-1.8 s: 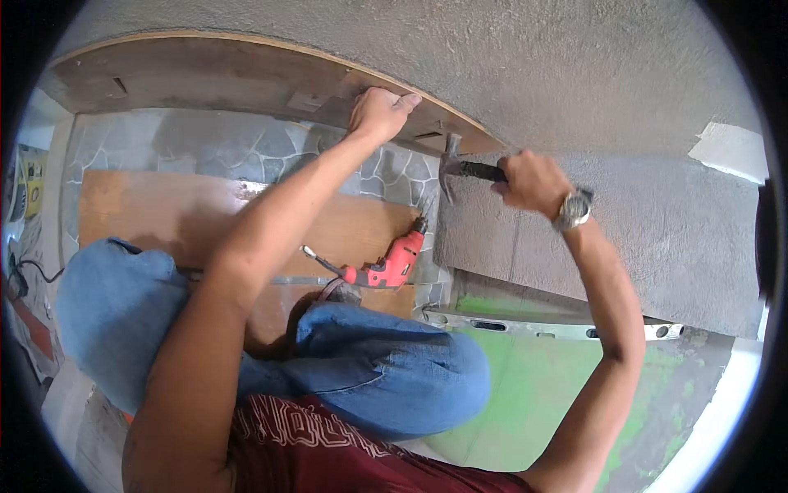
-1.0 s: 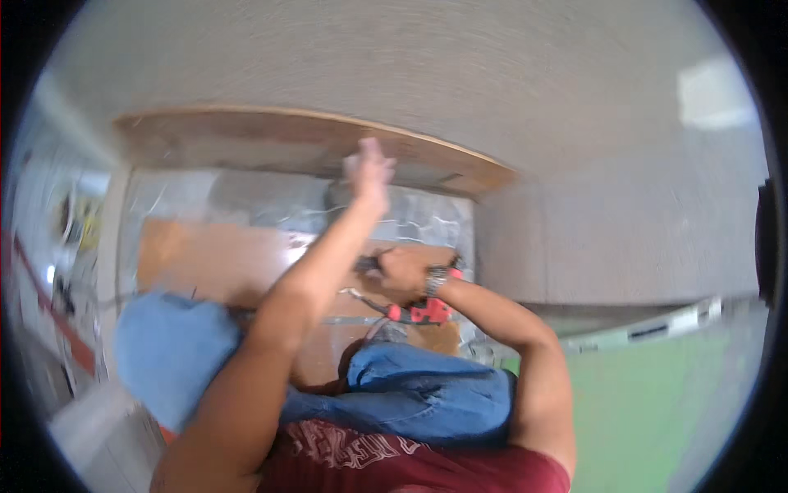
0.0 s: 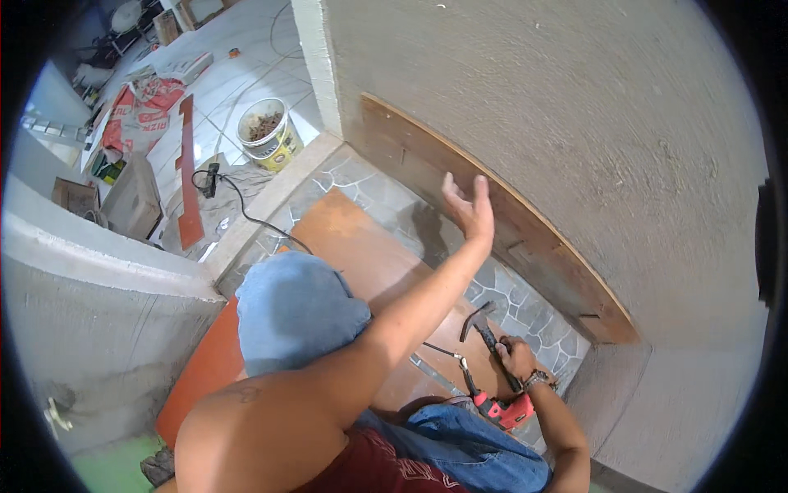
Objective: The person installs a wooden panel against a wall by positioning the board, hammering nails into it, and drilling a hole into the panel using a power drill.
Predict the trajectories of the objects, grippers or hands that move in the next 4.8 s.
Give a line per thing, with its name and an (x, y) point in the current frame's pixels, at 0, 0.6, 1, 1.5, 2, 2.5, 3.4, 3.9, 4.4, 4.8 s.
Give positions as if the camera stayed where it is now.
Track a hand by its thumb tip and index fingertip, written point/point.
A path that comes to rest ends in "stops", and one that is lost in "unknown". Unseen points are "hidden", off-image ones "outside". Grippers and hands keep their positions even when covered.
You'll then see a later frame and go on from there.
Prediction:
claw hammer with black handle: (490, 340) (496, 344) (492, 340) (486, 338) (468, 278) (410, 141) (397, 165) (399, 223) (413, 245) (418, 231)
left hand: (478, 175)/(445, 173) (421, 139)/(390, 123) (406, 121)/(378, 112) (372, 111)/(354, 116) (395, 110)/(371, 125) (402, 110)/(387, 120) (401, 108)/(385, 121) (390, 100)/(372, 105) (379, 104)/(368, 103) (382, 112)/(372, 107)
right hand: (501, 348)/(504, 344) (495, 351)/(502, 345) (485, 352)/(491, 338) (477, 350)/(482, 335) (489, 307)/(504, 293) (434, 170)/(459, 156) (429, 183)/(460, 173) (416, 248)/(446, 247) (426, 269)/(454, 274) (430, 254)/(458, 259)

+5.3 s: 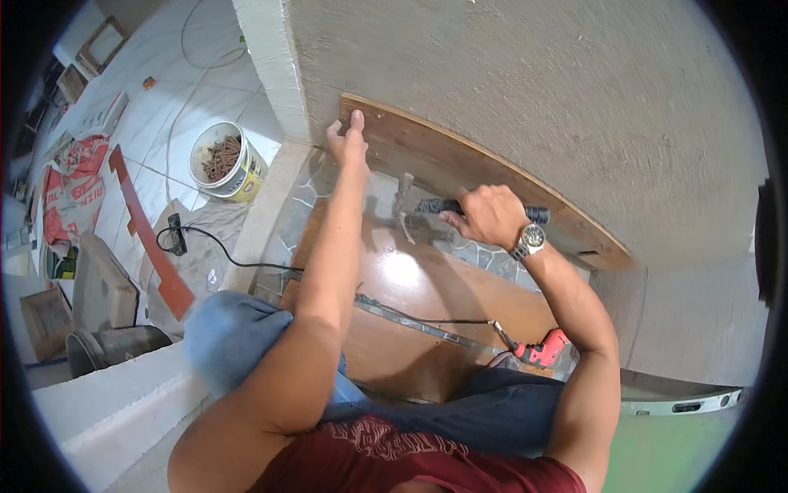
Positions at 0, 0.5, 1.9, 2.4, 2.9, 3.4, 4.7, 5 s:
claw hammer with black handle: (446, 207) (436, 163) (450, 282) stops
left hand: (355, 110)/(332, 122) (353, 108)/(337, 120) (348, 102)/(329, 102) (328, 105)/(329, 104) (315, 111)/(311, 110) (317, 106)/(313, 108) (387, 171)/(379, 163) (406, 171)/(399, 164)
right hand: (445, 216)/(469, 208) (433, 176)/(455, 167) (451, 286)/(452, 278) (613, 258)/(610, 258) (618, 261)/(617, 257) (622, 258)/(619, 254) (553, 222)/(558, 196) (555, 221)/(561, 196)

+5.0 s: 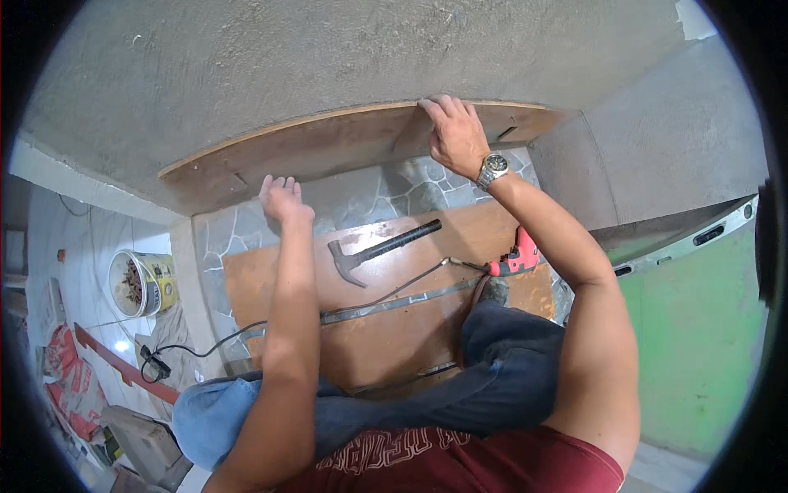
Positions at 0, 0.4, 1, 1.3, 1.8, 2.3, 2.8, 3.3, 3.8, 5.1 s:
red corded power drill: (522, 254) (522, 254) (522, 254) (522, 254) (522, 254) (522, 254) (522, 254) (522, 254) (522, 254) (533, 216)
left hand: (274, 182)/(268, 179) (287, 169)/(282, 166) (195, 198)/(188, 203) (214, 188)/(206, 192) (221, 186)/(216, 185) (211, 193)/(215, 190) (244, 189)/(229, 190) (303, 194)/(286, 191) (505, 234)/(496, 220) (488, 137)/(486, 149)
right hand: (437, 131)/(424, 102) (441, 131)/(433, 110) (545, 126)/(544, 122) (540, 120)/(540, 116) (539, 124)/(533, 122) (542, 117)/(523, 127) (548, 128)/(526, 135) (538, 130)/(514, 141) (531, 139)/(520, 141) (528, 242)/(517, 223)

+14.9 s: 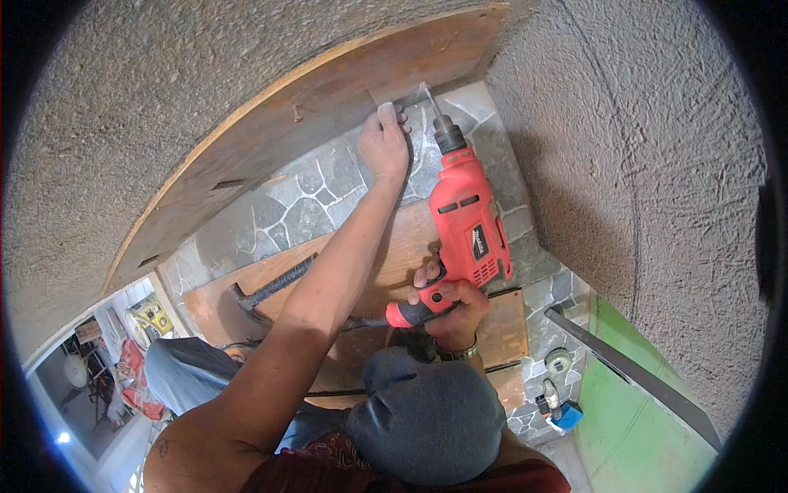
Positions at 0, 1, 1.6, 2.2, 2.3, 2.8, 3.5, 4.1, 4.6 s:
red corded power drill: (468, 229) (465, 225) (463, 224) (464, 221) (464, 221) (462, 219) stops
right hand: (449, 291)/(440, 248) (443, 287)/(440, 245) (441, 285)/(438, 241) (443, 279)/(437, 237) (442, 278)/(437, 235) (443, 279)/(435, 238) (443, 276)/(437, 235) stops

